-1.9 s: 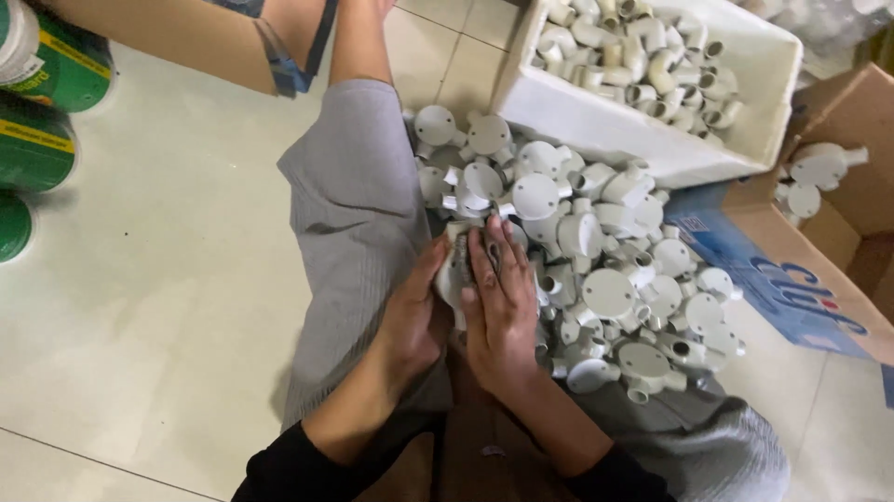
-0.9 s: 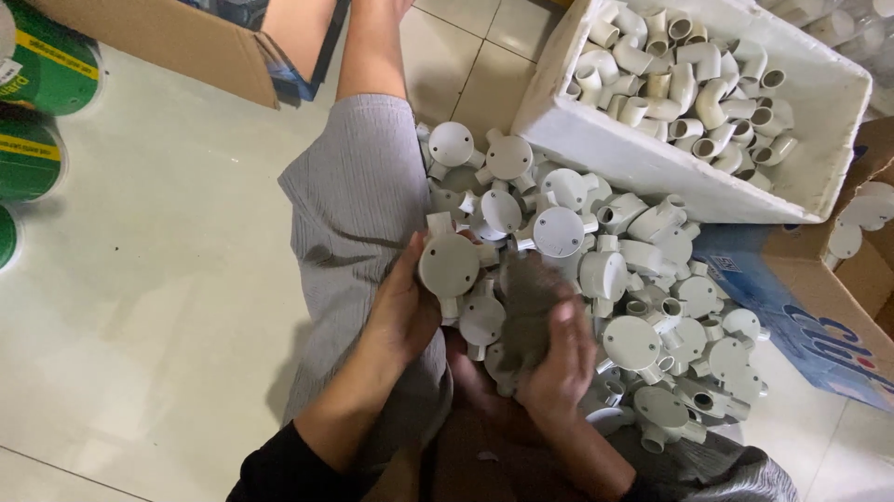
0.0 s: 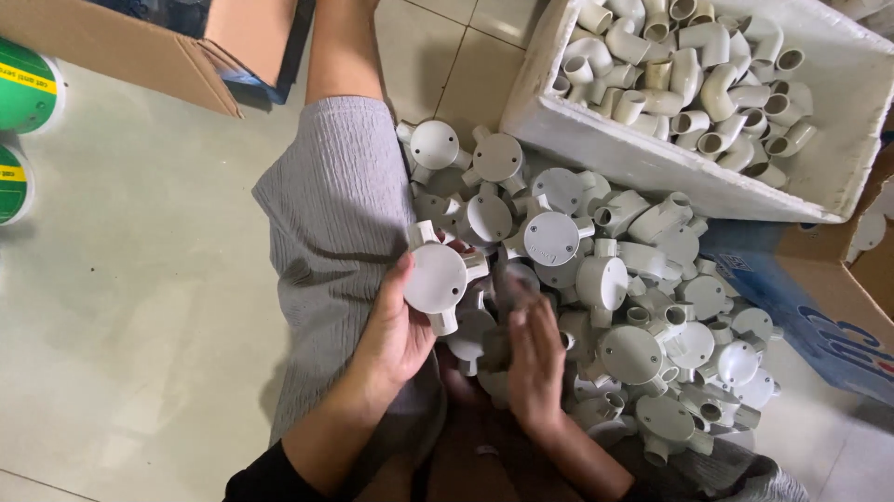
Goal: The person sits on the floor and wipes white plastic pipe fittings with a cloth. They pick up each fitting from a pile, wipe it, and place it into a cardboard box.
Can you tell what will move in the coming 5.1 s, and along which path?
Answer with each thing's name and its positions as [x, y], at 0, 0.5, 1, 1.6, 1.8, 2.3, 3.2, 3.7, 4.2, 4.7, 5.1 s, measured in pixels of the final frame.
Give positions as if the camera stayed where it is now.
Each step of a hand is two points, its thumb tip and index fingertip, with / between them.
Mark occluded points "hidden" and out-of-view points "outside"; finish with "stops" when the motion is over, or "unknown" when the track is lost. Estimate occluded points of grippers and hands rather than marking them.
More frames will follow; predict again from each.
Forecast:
grey wiping cloth: [508, 300] [503, 318] [563, 334] [650, 405] [692, 412] [657, 381] [629, 274] [640, 308] [577, 371] [572, 429] [564, 439]
white round junction fitting: [436, 279] [472, 287] [518, 318] [618, 418] [668, 441] [626, 383] [606, 272] [620, 295] [570, 309] [555, 397] [560, 426]
left hand: [405, 258]/[435, 249] [488, 305]/[468, 260] [524, 332]/[521, 298] [628, 412]/[616, 388] [673, 429]/[658, 399] [634, 372]/[614, 350] [613, 259]/[610, 242] [596, 276]/[604, 260] [614, 308]/[598, 274] [575, 387]/[535, 342] [602, 438]/[582, 406]
right hand: [516, 313]/[506, 279] [495, 297]/[481, 290] [566, 364]/[581, 308] [658, 402]/[634, 401] [726, 391]/[683, 418] [656, 389]/[651, 340] [598, 321]/[611, 274] [640, 324]/[634, 281] [578, 330]/[561, 356] [567, 440]/[569, 391] [559, 442]/[537, 442]

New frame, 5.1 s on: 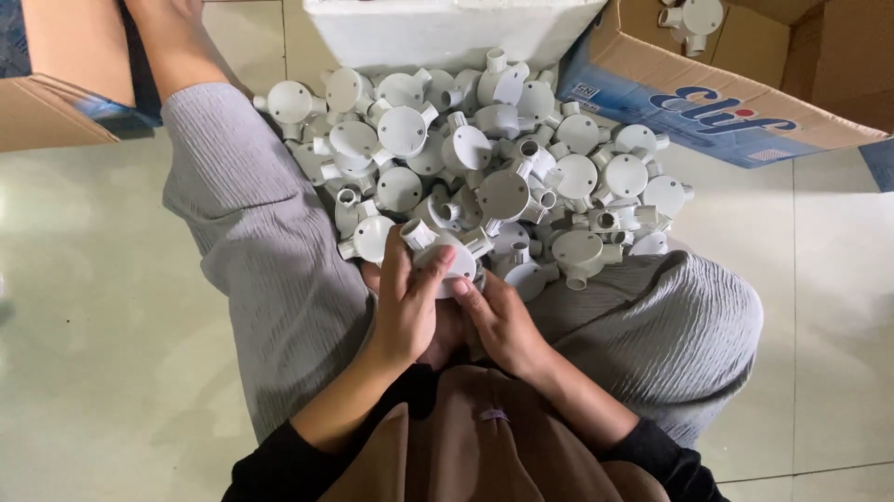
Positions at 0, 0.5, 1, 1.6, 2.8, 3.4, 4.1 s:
grey wiping cloth: [472, 286] [477, 256] [528, 258] [551, 265] [561, 245] [512, 283] [595, 226]
white round junction fitting: [444, 265] [459, 258] [497, 263] [530, 241] [510, 261] [521, 233] [639, 240]
left hand: [453, 244]/[439, 231] [456, 228]/[482, 208] [459, 233]/[487, 220] [577, 270]/[524, 206] [485, 232]/[507, 230] [494, 217]/[484, 205] [509, 220]/[499, 210]
right hand: [460, 285]/[457, 302] [457, 305]/[461, 243] [511, 288]/[523, 234] [532, 287]/[563, 231] [567, 274]/[573, 213] [515, 252]/[497, 265] [575, 240]/[584, 232]

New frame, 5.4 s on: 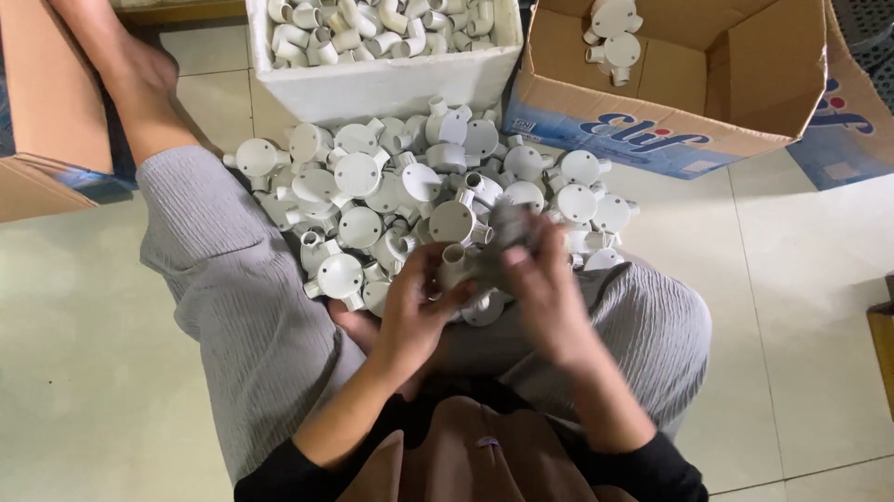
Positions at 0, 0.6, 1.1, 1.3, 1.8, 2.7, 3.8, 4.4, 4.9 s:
grey wiping cloth: [500, 244] [462, 282] [471, 277] [477, 283] [501, 338] [605, 141] [432, 230] stops
white round junction fitting: [464, 268] [430, 284] [436, 275] [445, 276] [450, 277] [566, 55] [313, 161] [300, 144] [308, 136]
left hand: [478, 285]/[457, 248] [445, 275]/[427, 248] [440, 273]/[417, 249] [445, 273]/[424, 249] [429, 260]/[433, 242] [537, 114]/[524, 114] [357, 176]/[351, 163] [396, 220]/[400, 189] [397, 198]/[384, 168]
right hand: [495, 253]/[507, 214] [472, 288]/[470, 272] [457, 290]/[464, 295] [455, 291]/[463, 283] [489, 269]/[480, 324] [598, 140]/[614, 134] [426, 256]/[431, 247] [435, 182]/[420, 200] [449, 220]/[430, 238]

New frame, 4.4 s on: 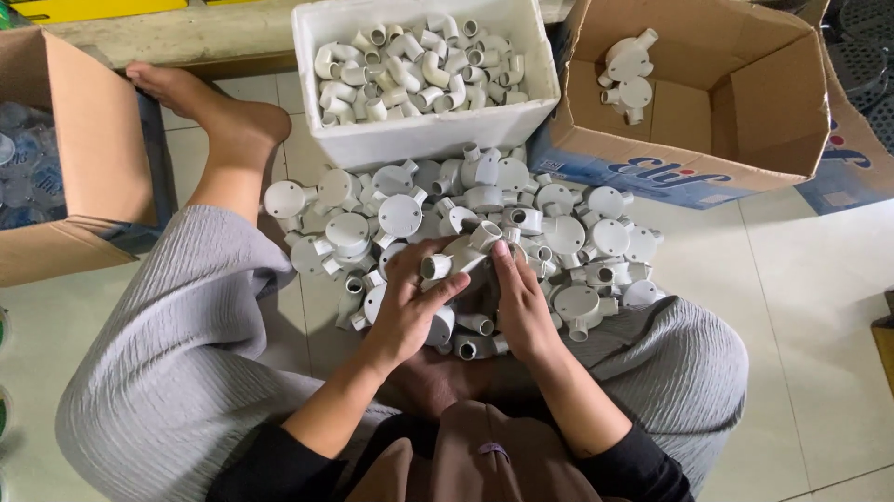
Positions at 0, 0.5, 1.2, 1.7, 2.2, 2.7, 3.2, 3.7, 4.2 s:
grey wiping cloth: [485, 283] [488, 279] [481, 272] [661, 176] [570, 250] [534, 255] [508, 263] [532, 249] [443, 280]
white round junction fitting: [461, 259] [447, 241] [457, 288] [661, 95] [658, 124] stops
white round junction fitting: [503, 266] [503, 266] [503, 266] [503, 266] [514, 265] [449, 288] [447, 307] [437, 276] [435, 281]
left hand: [463, 279]/[458, 245] [457, 255]/[439, 224] [465, 296]/[458, 267] [447, 298]/[440, 271] [526, 285]/[518, 227] [443, 269]/[451, 254] [453, 291]/[467, 264] [431, 247]/[450, 244] [425, 221]/[488, 235]
right hand: [497, 240]/[473, 252] [510, 274]/[488, 291] [471, 276]/[478, 253] [702, 148]/[657, 143] [614, 230]/[578, 224] [566, 253]/[552, 238] [519, 298]/[518, 259] [538, 253]/[544, 225] [434, 319]/[427, 256]

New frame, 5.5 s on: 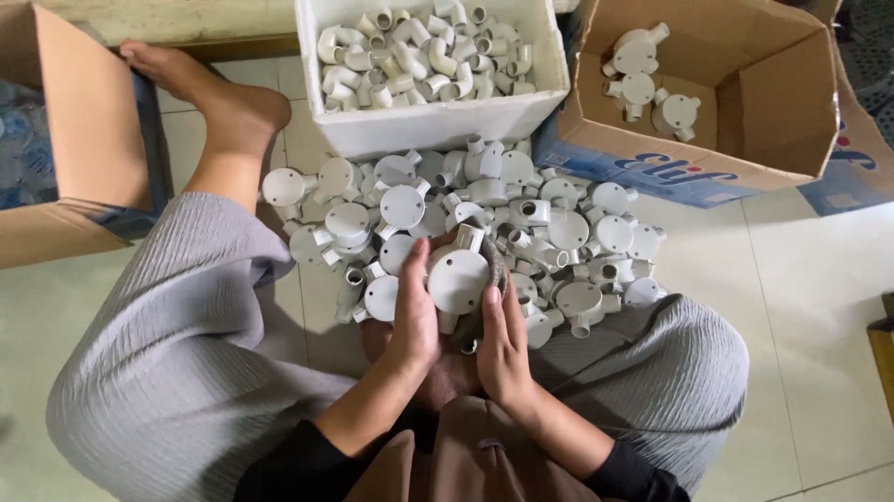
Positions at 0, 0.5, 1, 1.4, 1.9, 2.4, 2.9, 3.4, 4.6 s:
grey wiping cloth: [492, 276] [462, 308] [490, 284] [470, 243] [477, 258] [543, 275] [492, 336] [492, 289] [508, 260]
white round junction fitting: [458, 280] [452, 267] [457, 253] [461, 253] [456, 253] [433, 235] [458, 270] [472, 242] [489, 268]
left hand: [427, 240]/[438, 232] [424, 226]/[433, 226] [452, 239]/[449, 233] [467, 228]/[459, 209] [460, 237]/[458, 216] [419, 218]/[413, 212] [467, 250]/[457, 226] [485, 266]/[454, 224] [509, 287]/[494, 264]
right hand: [492, 291]/[488, 252] [424, 291]/[421, 302] [462, 300]/[504, 295] [464, 281]/[469, 229] [483, 295]/[479, 261] [571, 280]/[559, 239] [462, 305]/[466, 319] [465, 306]/[507, 313] [508, 271]/[499, 271]

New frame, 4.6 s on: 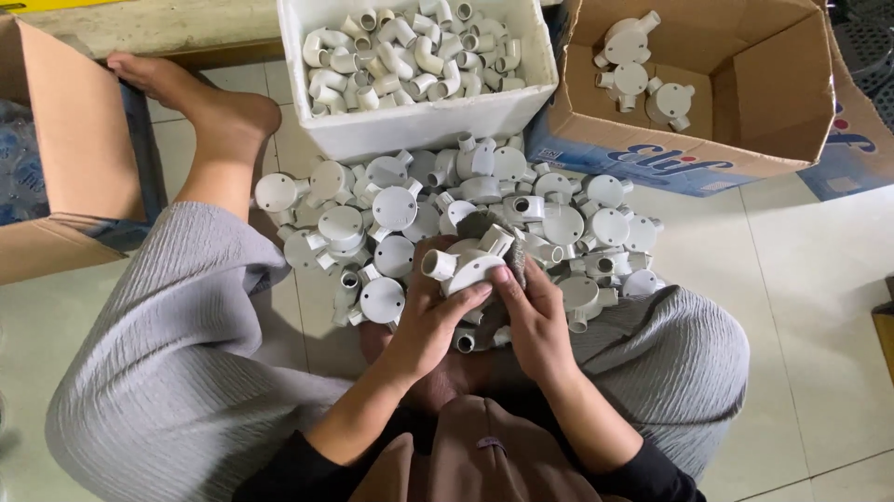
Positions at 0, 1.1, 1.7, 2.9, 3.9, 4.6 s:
grey wiping cloth: [500, 258] [611, 213] [589, 225] [477, 229] [532, 238] [479, 356]
white round junction fitting: [471, 271] [597, 144] [574, 103] stops
white round junction fitting: [430, 319] [430, 319] [433, 310] [444, 275] [430, 251] [430, 287]
left hand: [500, 286]/[484, 263] [458, 253]/[432, 240] [440, 285]/[439, 269] [435, 249]/[446, 243] [396, 226]/[420, 221] [425, 237]/[432, 242]
right hand: [500, 269]/[492, 269] [636, 154]/[621, 166] [601, 199]/[590, 205] [470, 254]/[483, 205] [547, 243]/[554, 216] [442, 302]/[438, 337]

